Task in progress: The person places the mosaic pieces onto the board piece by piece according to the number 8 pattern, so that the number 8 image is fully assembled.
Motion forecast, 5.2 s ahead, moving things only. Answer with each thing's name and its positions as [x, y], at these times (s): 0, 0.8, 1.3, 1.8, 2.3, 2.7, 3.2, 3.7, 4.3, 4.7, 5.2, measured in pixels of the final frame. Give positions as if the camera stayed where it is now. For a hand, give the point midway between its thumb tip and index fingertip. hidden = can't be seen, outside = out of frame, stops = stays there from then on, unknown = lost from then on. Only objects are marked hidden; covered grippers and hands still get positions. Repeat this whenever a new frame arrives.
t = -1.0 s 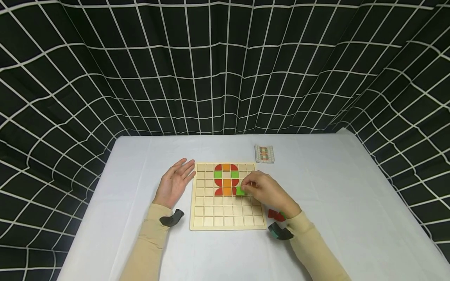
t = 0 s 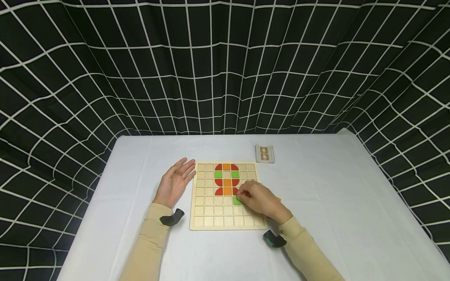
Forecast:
right hand: [242, 198] [241, 195] [221, 177] [224, 178] [242, 175] [263, 181] [285, 191] [292, 201] [291, 210] stops

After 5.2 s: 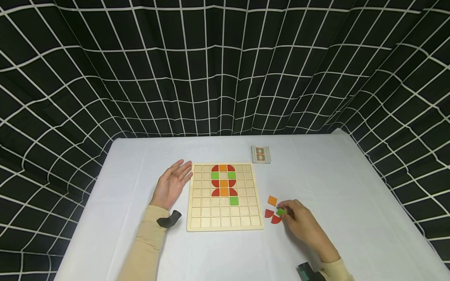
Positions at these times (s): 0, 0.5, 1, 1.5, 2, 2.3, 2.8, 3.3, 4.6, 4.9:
green square tile: [281, 212] [276, 200] [258, 183] [233, 175] [221, 187] [218, 194] [215, 201] stops
right hand: [286, 212] [284, 202] [265, 182] [239, 175] [226, 186] [224, 192] [220, 198] [219, 199] [236, 184] [242, 178]

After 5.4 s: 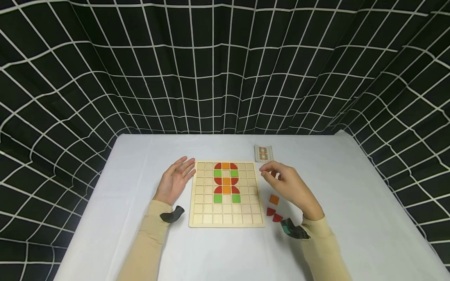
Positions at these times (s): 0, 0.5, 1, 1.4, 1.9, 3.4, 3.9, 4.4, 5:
red quarter-circle tile: [270, 212] [270, 212] [270, 212] [270, 212] [271, 211] [246, 200] [242, 203] [238, 205] [237, 207]
right hand: [266, 173] [284, 185] [285, 195] [277, 208] [274, 215] [248, 204] [244, 206] [245, 205] [247, 210]

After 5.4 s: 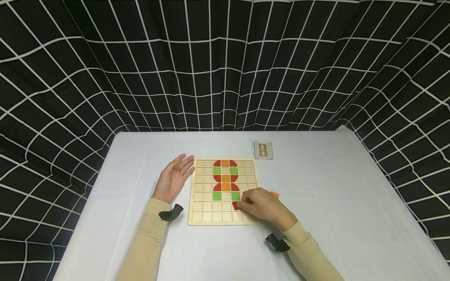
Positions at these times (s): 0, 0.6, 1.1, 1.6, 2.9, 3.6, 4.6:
orange square tile: [276, 195] [276, 195] [276, 195] [276, 195] [273, 194] [262, 183] [238, 175]
right hand: [246, 208] [242, 208] [249, 197] [271, 184] [278, 197] [265, 184] [245, 176]

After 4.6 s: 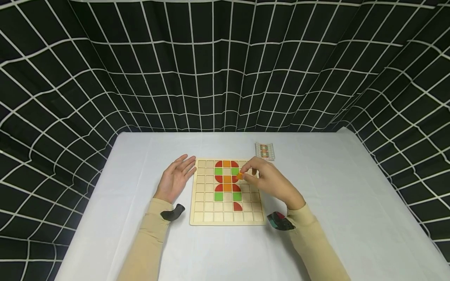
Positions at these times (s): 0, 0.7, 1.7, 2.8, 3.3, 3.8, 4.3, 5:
orange square tile: [240, 176] [229, 196] [228, 206] stops
right hand: [246, 176] [234, 194] [233, 205] [255, 195] [275, 201] [282, 212] [284, 218] [280, 214]

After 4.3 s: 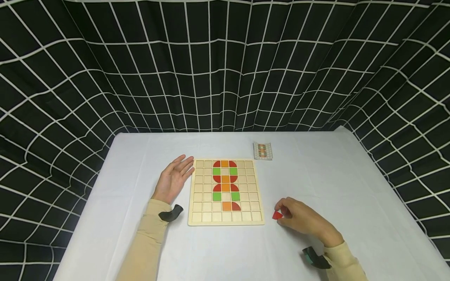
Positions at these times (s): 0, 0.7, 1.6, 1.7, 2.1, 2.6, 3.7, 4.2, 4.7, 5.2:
red quarter-circle tile: [277, 215] [274, 212] [273, 206] [272, 205] [264, 196] [250, 192] [231, 192] [219, 201] [216, 205] [217, 206]
right hand: [282, 217] [278, 213] [276, 209] [275, 208] [265, 200] [252, 196] [236, 194] [224, 200] [222, 204] [226, 202]

